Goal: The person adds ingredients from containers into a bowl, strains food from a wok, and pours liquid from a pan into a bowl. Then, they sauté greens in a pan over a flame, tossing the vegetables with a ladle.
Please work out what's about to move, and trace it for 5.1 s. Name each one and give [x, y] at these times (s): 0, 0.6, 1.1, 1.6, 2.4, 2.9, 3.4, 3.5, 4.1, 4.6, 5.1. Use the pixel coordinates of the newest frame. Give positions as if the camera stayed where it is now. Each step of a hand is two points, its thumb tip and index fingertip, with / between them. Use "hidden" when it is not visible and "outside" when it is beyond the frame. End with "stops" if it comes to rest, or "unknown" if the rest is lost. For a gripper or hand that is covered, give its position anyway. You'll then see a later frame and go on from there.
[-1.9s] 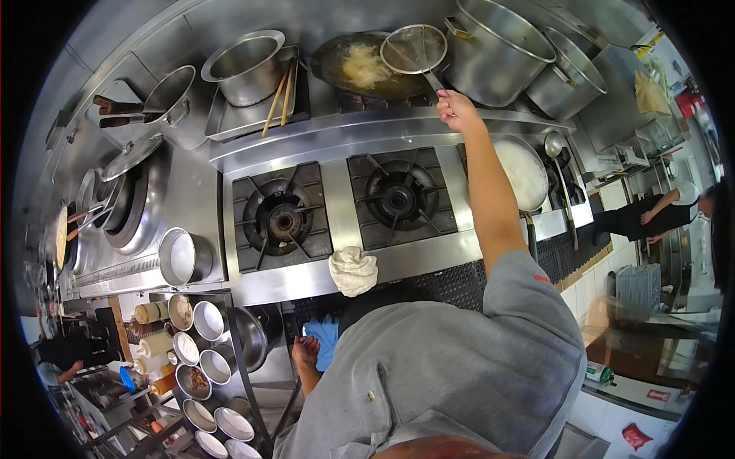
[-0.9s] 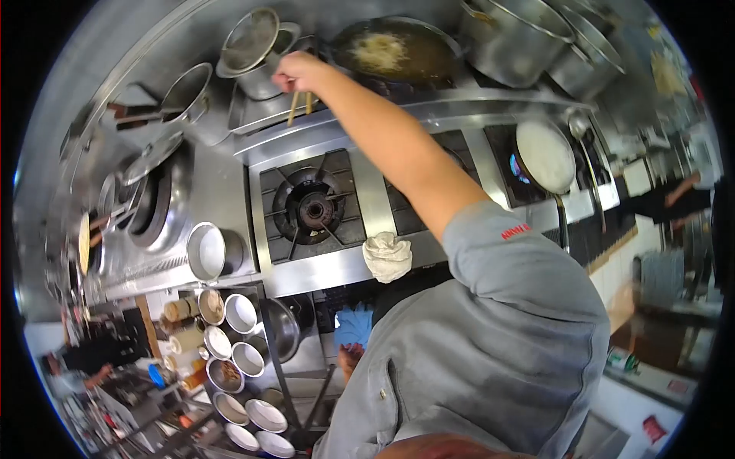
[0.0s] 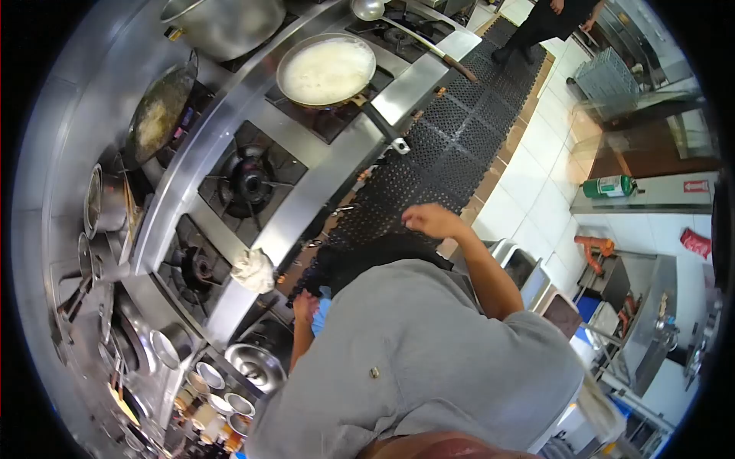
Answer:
long steel ladle with wooden handle: [413, 36] [411, 35] [410, 28] [368, 23] [407, 49] [473, 8] outside outside outside outside [458, 23]
left hand: [304, 288]/[310, 294] [354, 182]/[361, 185] [399, 113]/[397, 121] [407, 101]/[408, 111] [407, 194]/[411, 196] [418, 219]/[421, 224] [425, 71]/[425, 76] [430, 57]/[429, 61] [436, 36]/[433, 37] [457, 73]/[454, 73] [427, 175]/[431, 174]
right hand: [410, 225]/[406, 220] [451, 69]/[450, 60] [453, 56]/[447, 51] [441, 14]/[425, 5] [478, 40]/[460, 47] [529, 24]/[511, 20] outside outside outside outside [519, 41]/[508, 40]

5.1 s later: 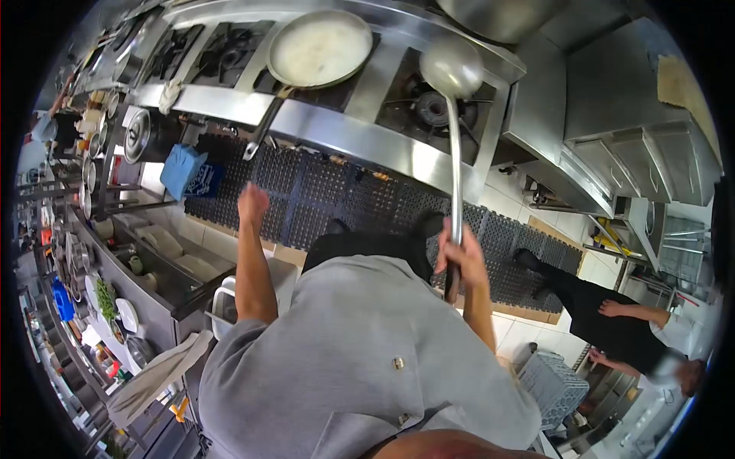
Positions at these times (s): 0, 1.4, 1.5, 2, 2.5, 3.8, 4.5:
long steel ladle with wooden handle: [456, 155] [324, 90] [323, 84] [346, 69] [329, 83] [308, 92] [314, 87]
left hand: [252, 185]/[261, 190] [267, 131]/[270, 141] stops
right hand: [449, 244]/[448, 227] [347, 128]/[345, 120] [344, 127]/[346, 115] [350, 118]/[362, 94] [330, 130]/[342, 106] [318, 127]/[327, 113] [315, 130]/[326, 108]

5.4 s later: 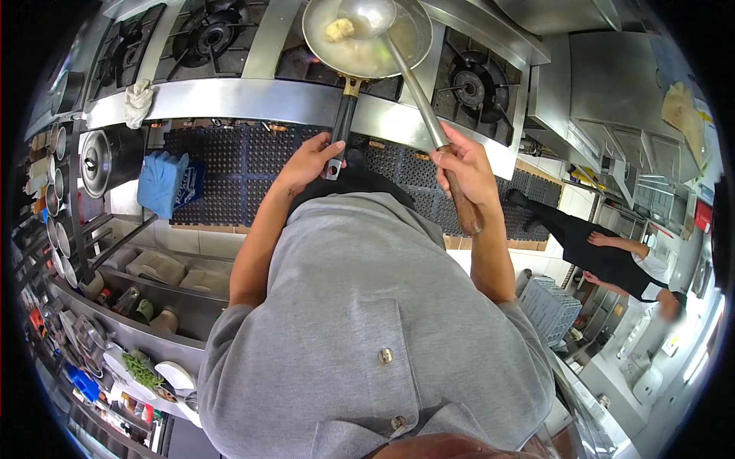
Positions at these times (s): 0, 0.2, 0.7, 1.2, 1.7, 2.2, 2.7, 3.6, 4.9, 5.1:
long steel ladle with wooden handle: [419, 99] [415, 98] [408, 108] [399, 118] [421, 110] [423, 106] [434, 101] [437, 94] [326, 141] [218, 253]
green bok choy piece: [382, 53] hidden hidden hidden [356, 25] [372, 16] [390, 8] [418, 13] [210, 157] [165, 285]
left hand: [342, 143]/[343, 150] [343, 143]/[343, 149] [342, 143]/[342, 151] [343, 142]/[340, 152] [342, 143]/[340, 152] [339, 142]/[337, 147] [342, 138]/[342, 145] [349, 137]/[348, 143] [278, 266]/[286, 265] [279, 290]/[285, 288]
right hand: [435, 156]/[434, 123] [434, 155]/[429, 122] [427, 187]/[435, 147] [415, 196]/[421, 158] [434, 176]/[444, 141] [446, 168]/[440, 139] [468, 162]/[452, 133] [460, 163]/[454, 125] [465, 215]/[429, 153] [311, 286]/[279, 233]

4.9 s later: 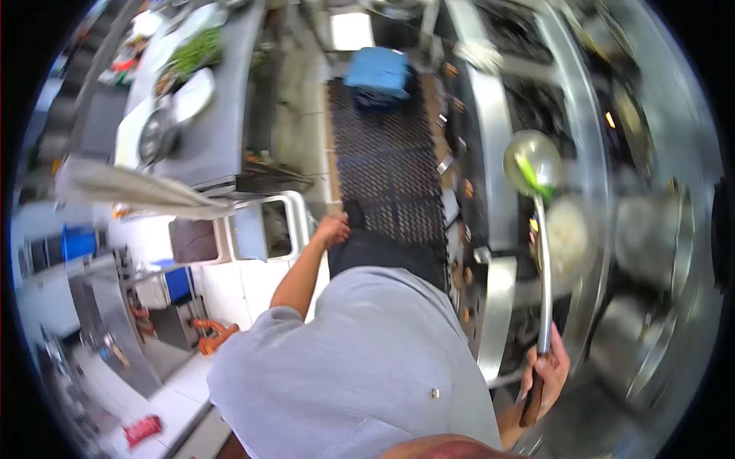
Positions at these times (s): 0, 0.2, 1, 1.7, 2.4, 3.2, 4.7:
long steel ladle with wooden handle: [544, 258] [452, 179] [166, 20] [175, 5] [343, 62] [546, 323] [572, 330]
green bok choy piece: [533, 178] [401, 110] [155, 30] [171, 33] hidden hidden hidden
left hand: [347, 213]/[347, 222] [317, 217]/[319, 223] [233, 141]/[225, 143] [233, 141]/[227, 143] [236, 141]/[232, 143] [439, 239]/[440, 225] [483, 333]/[490, 315]
right hand: [540, 358]/[549, 321] [495, 284]/[493, 241] [169, 18]/[176, 18] [195, 3]/[196, 1] [334, 144]/[343, 136] [504, 338]/[515, 331] [528, 317]/[542, 310]

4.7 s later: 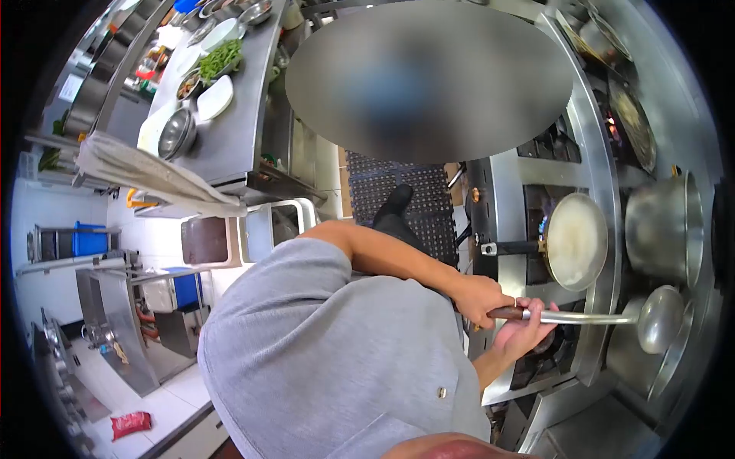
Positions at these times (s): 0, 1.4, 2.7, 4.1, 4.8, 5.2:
long steel ladle with wooden handle: [586, 318] [577, 323] [551, 302] [548, 299] [548, 292] [551, 324]
left hand: [491, 327]/[498, 309] [486, 324]/[503, 314] [492, 254]/[495, 237] [490, 252]/[487, 240] stops
right hand: [537, 306]/[552, 301] [513, 333]/[534, 326] [533, 324]/[534, 318] [519, 335]/[536, 325] [521, 324]/[537, 315] [518, 357]/[537, 348]

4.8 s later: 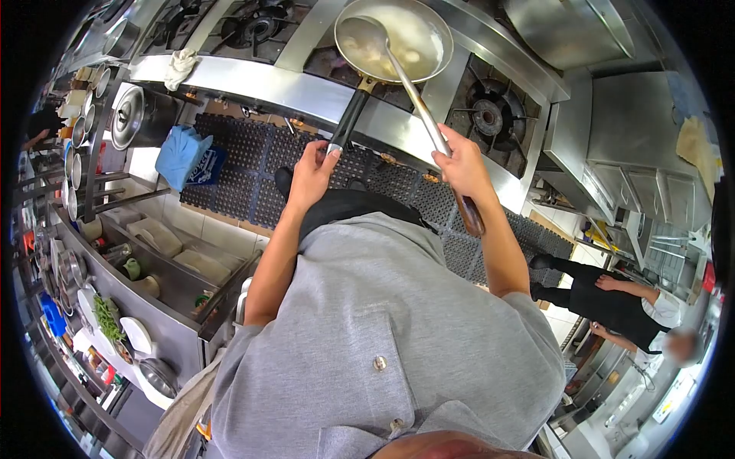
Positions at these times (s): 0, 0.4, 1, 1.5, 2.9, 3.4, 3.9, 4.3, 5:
long steel ladle with wooden handle: [418, 104] [456, 120] [441, 121] [439, 125] [423, 130] [458, 98] [414, 78] [272, 122] [90, 254]
frying pan with black handle: [394, 39] [392, 43] [391, 42] [393, 43] [398, 39] [401, 38] [347, 40] [212, 84] [81, 270]
left hand: [336, 152]/[327, 147] [337, 152]/[330, 147] [335, 153]/[327, 149] [330, 145]/[320, 139] [365, 63]/[354, 58] [373, 133]/[363, 132] [349, 154]/[337, 153] [266, 185]/[257, 189] [137, 293]/[139, 299]
right hand: [435, 156]/[439, 128] [470, 181]/[476, 150] [466, 166]/[456, 147] [459, 182]/[456, 154] [445, 206]/[450, 172] [460, 156]/[471, 131] [430, 126]/[432, 100] [321, 156]/[310, 130] [86, 242]/[96, 242]

